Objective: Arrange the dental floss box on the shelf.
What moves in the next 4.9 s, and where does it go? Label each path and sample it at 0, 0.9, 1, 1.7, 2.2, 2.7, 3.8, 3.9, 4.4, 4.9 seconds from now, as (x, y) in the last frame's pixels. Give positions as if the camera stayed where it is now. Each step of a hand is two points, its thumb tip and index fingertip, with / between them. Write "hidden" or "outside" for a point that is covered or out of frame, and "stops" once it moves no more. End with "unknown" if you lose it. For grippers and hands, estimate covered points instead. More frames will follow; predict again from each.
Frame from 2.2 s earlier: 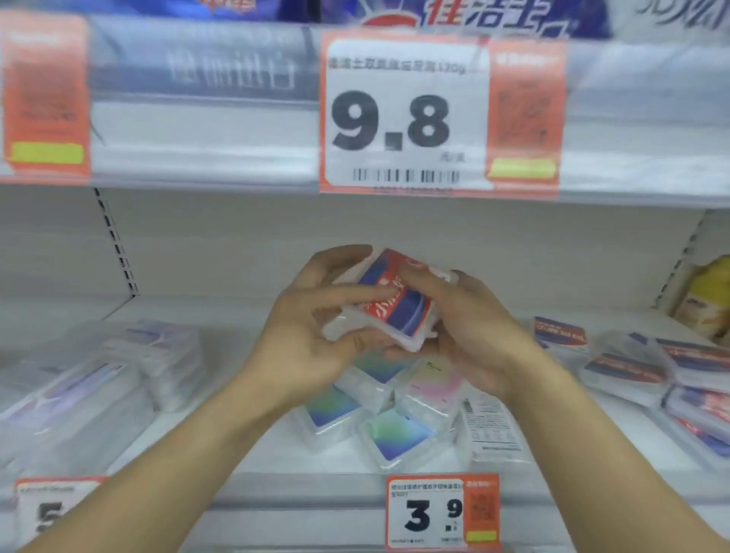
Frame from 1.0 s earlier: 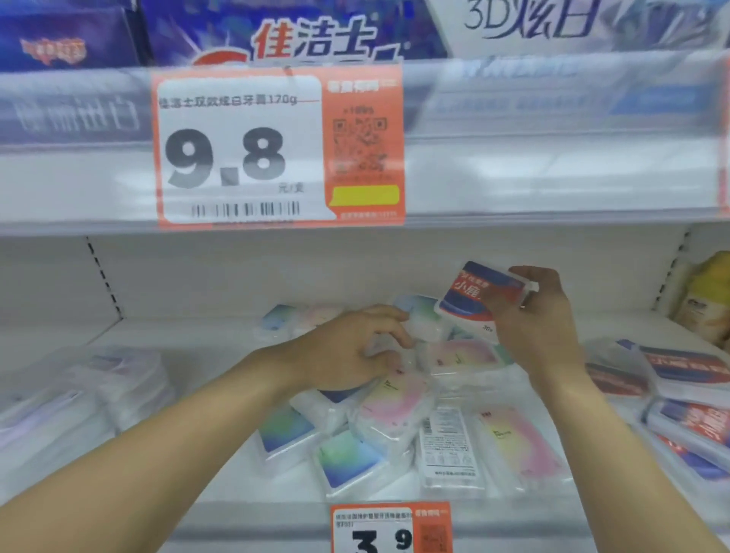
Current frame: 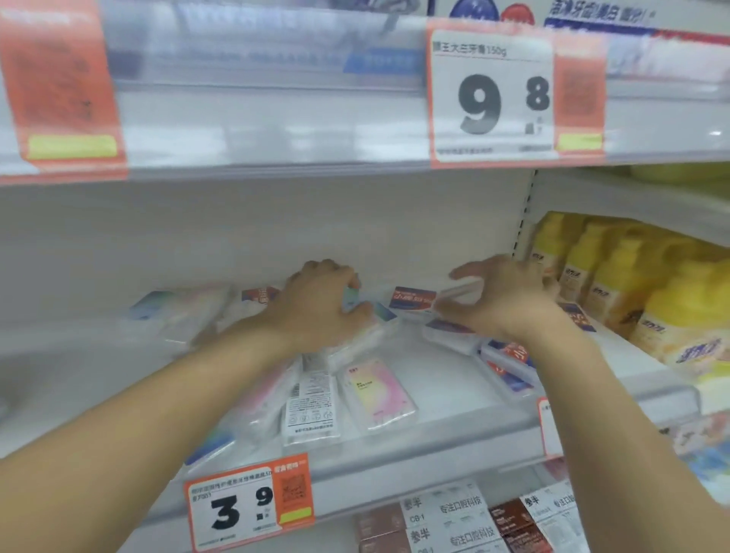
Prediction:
red and blue floss box: (462, 296) (511, 288) (499, 288) hidden hidden hidden hidden hidden hidden hidden
red and blue floss box: (258, 299) (258, 299) (258, 299) (258, 299) (257, 273) (351, 261) (477, 306) stops
pink-yellow floss box: (265, 393) hidden hidden (186, 438) (182, 429) (170, 444) (170, 444) (170, 444) (156, 432) (174, 392)
pink-yellow floss box: (350, 330) (350, 330) (350, 330) (350, 330) (350, 330) (350, 330) (350, 330) (350, 330) (337, 350) (339, 334)
blue-green floss box: (354, 299) (343, 288) stops
left hand: (375, 303)/(361, 283) (471, 296)/(458, 293) (431, 290)/(420, 284) (246, 356)/(256, 326) (249, 349)/(250, 313) (306, 283)/(310, 272) (375, 361)/(372, 335) (331, 363)/(323, 344) (172, 436)/(151, 366) (195, 406)/(140, 368)
right hand: (435, 302)/(446, 276) (502, 313)/(517, 266) (491, 286)/(499, 257) (258, 284)/(267, 272) (249, 286)/(264, 261) (365, 273)/(365, 249) (404, 334)/(402, 295) (350, 385)/(345, 314) (310, 450)/(309, 347) (322, 373)/(336, 332)

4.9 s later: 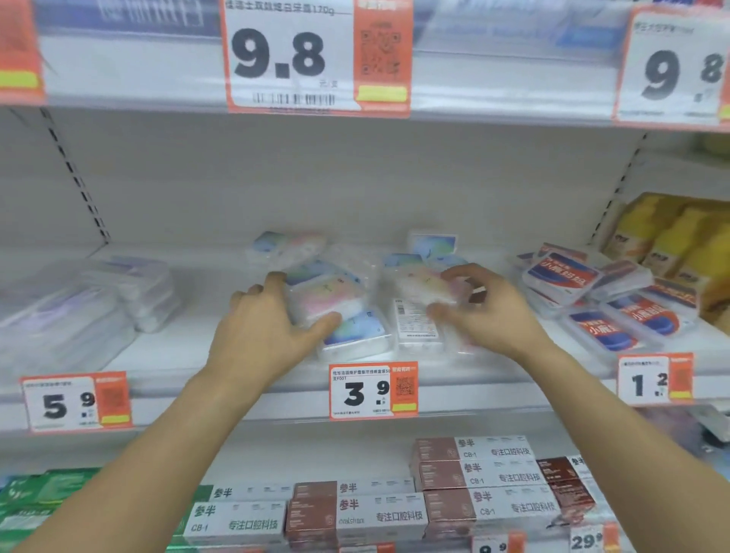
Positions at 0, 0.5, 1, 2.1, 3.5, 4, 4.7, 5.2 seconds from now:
blue-green floss box: (295, 321) (295, 321) hidden hidden (297, 310) (302, 304) (254, 316) (254, 316)
pink-yellow floss box: (326, 299) (282, 285) (314, 301) (304, 330) (350, 309) (347, 305) (338, 303) (338, 303)
pink-yellow floss box: (424, 285) (455, 276) hidden (401, 300) (406, 297) (391, 295) (349, 294) hidden
clear purple-label floss pack: (68, 331) (68, 331) (68, 331) (68, 331) (68, 331) (68, 331) (68, 331) (145, 308)
clear purple-label floss pack: outside outside outside outside outside outside (41, 321) (58, 325)
left hand: (335, 314)/(288, 282) (283, 276)/(250, 277) (334, 322)/(298, 293) (270, 287)/(280, 260) (329, 304)/(299, 280) (331, 292)/(289, 269) outside (45, 342)/(21, 299)
right hand: (428, 306)/(440, 276) (461, 272)/(476, 278) (343, 270)/(345, 245) (389, 329)/(388, 294) (430, 260)/(432, 268) (418, 270)/(437, 262) (66, 343)/(20, 304) (104, 321)/(124, 291)

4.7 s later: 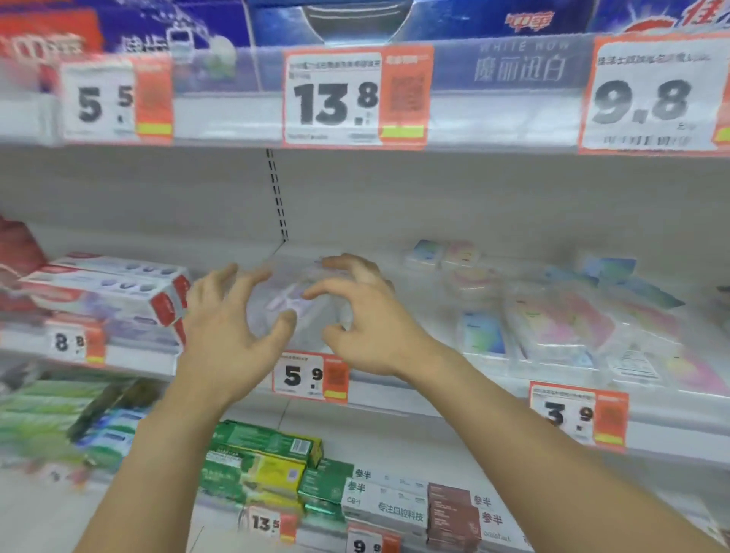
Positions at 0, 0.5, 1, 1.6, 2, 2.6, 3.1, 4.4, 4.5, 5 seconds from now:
clear purple-label floss pack: (319, 314) (360, 305) (363, 294) (358, 325) (349, 329) stops
clear purple-label floss pack: (277, 306) (278, 309) (289, 305) (301, 319) (294, 322) (288, 322) stops
clear purple-label floss pack: (345, 275) (345, 275) (345, 275) (345, 275) (345, 275) (345, 275) (361, 251) (367, 289) (367, 289) (358, 280)
clear purple-label floss pack: hidden (280, 269) (280, 269) (280, 269) (280, 269) (280, 269) (279, 279) (301, 281) stops
left hand: (292, 311)/(272, 278) (292, 324)/(271, 287) (290, 295)/(282, 271) (282, 298)/(290, 290) (274, 308)/(285, 292) (272, 288)/(269, 273) (304, 250)/(277, 237) (314, 256)/(306, 249) (314, 261)/(307, 253) (316, 262)/(293, 259)
right hand: (327, 329)/(298, 294) (340, 313)/(346, 289) (357, 310)/(363, 268) (364, 310)/(360, 296) (354, 324)/(348, 299) (357, 248)/(372, 230) (337, 254)/(367, 236) (313, 275)/(325, 264) (329, 265)/(336, 257) (353, 275)/(372, 263)

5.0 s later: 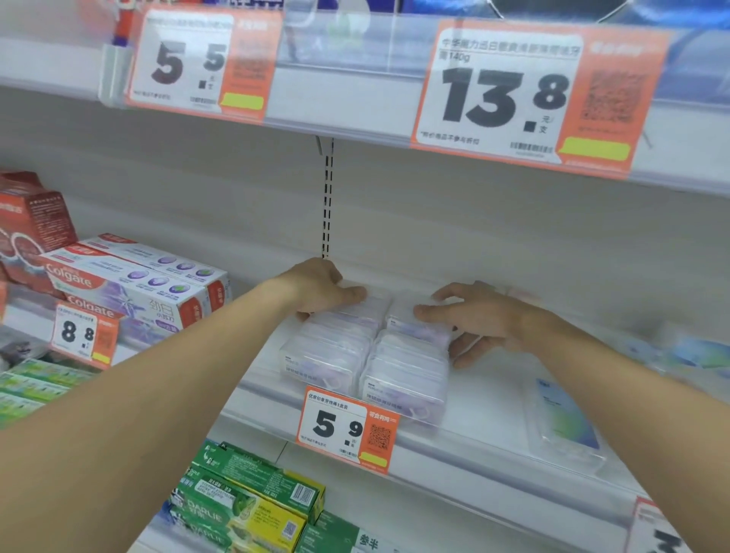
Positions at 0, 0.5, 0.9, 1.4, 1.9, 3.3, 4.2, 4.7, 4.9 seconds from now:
blue-green floss box: (565, 420) (565, 420) (565, 420) (599, 420) (576, 407) (696, 436) (704, 466) outside (700, 477)
blue-green floss box: hidden hidden hidden hidden (654, 415) outside (702, 463) (720, 485) (721, 468)
pink-yellow floss box: (666, 424) (666, 424) (666, 424) (700, 429) outside stops
pink-yellow floss box: hidden hidden hidden (709, 430) outside outside stops
clear purple-label floss pack: (419, 319) (418, 330) (424, 334) (432, 339) hidden hidden hidden hidden hidden
clear purple-label floss pack: (351, 310) (350, 318) (361, 320) (377, 322) hidden hidden hidden hidden hidden
left hand: (369, 289)/(340, 280) (364, 298)/(336, 288) (479, 290)/(469, 288) (638, 458)/(591, 363) (590, 423)/(561, 362) (670, 447)/(656, 412) (721, 396)/(654, 415) (702, 411)/(647, 419) (698, 396)/(623, 426)
right hand: (412, 313)/(429, 300) (406, 328)/(434, 307) (558, 315)/(561, 310) (665, 454)/(673, 382) (722, 413)/outside outside (727, 449)/(716, 421) outside/(705, 453) outside

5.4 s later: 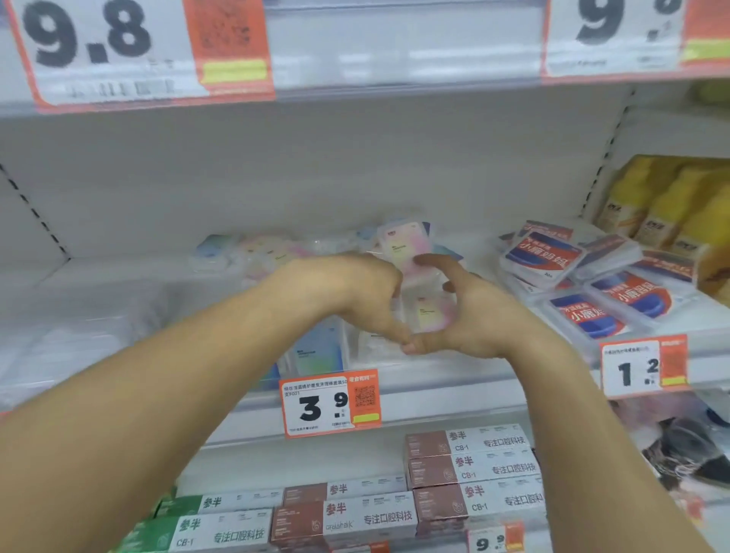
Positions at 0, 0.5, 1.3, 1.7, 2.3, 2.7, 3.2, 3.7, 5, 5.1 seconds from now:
blue-green floss box: (315, 348) (315, 348) (315, 348) (315, 348) (315, 348) (317, 333) (313, 341) stops
pink-yellow floss box: (379, 340) (382, 283) (383, 309) (385, 312) (386, 331) (385, 329) (382, 333) (375, 336) stops
pink-yellow floss box: (430, 311) (444, 278) (444, 298) (444, 305) (447, 328) (446, 326) (442, 330) stops
pink-yellow floss box: (405, 245) (405, 245) (405, 245) (405, 245) (405, 245) (405, 245) (405, 245) (405, 245) (413, 270) (415, 270)
left hand: (415, 337)/(395, 295) (386, 278)/(389, 274) (403, 269)/(402, 276) (405, 275)/(399, 287) (368, 268)/(352, 285) (327, 328)/(319, 296) (327, 336)/(329, 310) (319, 338)/(317, 326) (354, 242)/(341, 246) (353, 241)/(343, 226)
right hand: (398, 351)/(411, 255) (440, 258)/(441, 256) (425, 336)/(439, 276) (440, 305)/(438, 271) (403, 333)/(406, 308) (403, 330)/(405, 305) (398, 334)/(397, 301) (394, 341)/(386, 308) (406, 266)/(428, 249) (408, 276)/(428, 254)

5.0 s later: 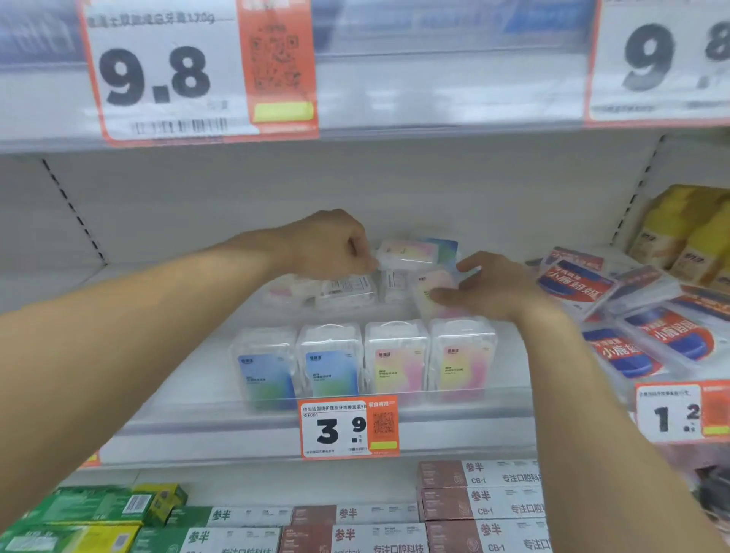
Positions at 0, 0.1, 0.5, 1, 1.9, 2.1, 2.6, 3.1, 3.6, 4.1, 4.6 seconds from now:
pink-yellow floss box: (436, 293) (438, 293) (447, 296) (484, 265) (452, 303) (452, 309) (453, 311) (466, 318) stops
pink-yellow floss box: (407, 253) (407, 253) (407, 253) (412, 241) (392, 310) (392, 317) (392, 317) (404, 321) stops
blue-green floss box: (440, 251) (440, 251) (440, 251) (440, 251) (440, 251) (440, 251) (440, 251) (431, 248) (421, 245) (412, 243) (428, 240)
left hand: (379, 264)/(366, 267) (378, 262)/(369, 246) (389, 267)/(382, 219) (402, 271)/(412, 222) (411, 290)/(406, 311) (413, 300)/(405, 322) (416, 307)/(408, 326) (286, 275)/(275, 239) (290, 294)/(271, 289) (248, 275)/(236, 247) (222, 270)/(237, 230)
right hand: (430, 289)/(452, 273) (431, 299)/(451, 277) (437, 306)/(455, 279) (478, 271)/(485, 249) (454, 281)/(444, 295) (453, 298)/(445, 312) (454, 303)/(444, 317) (377, 219)/(374, 221) (293, 294)/(294, 251) (417, 248)/(421, 237) (438, 256)/(437, 224)

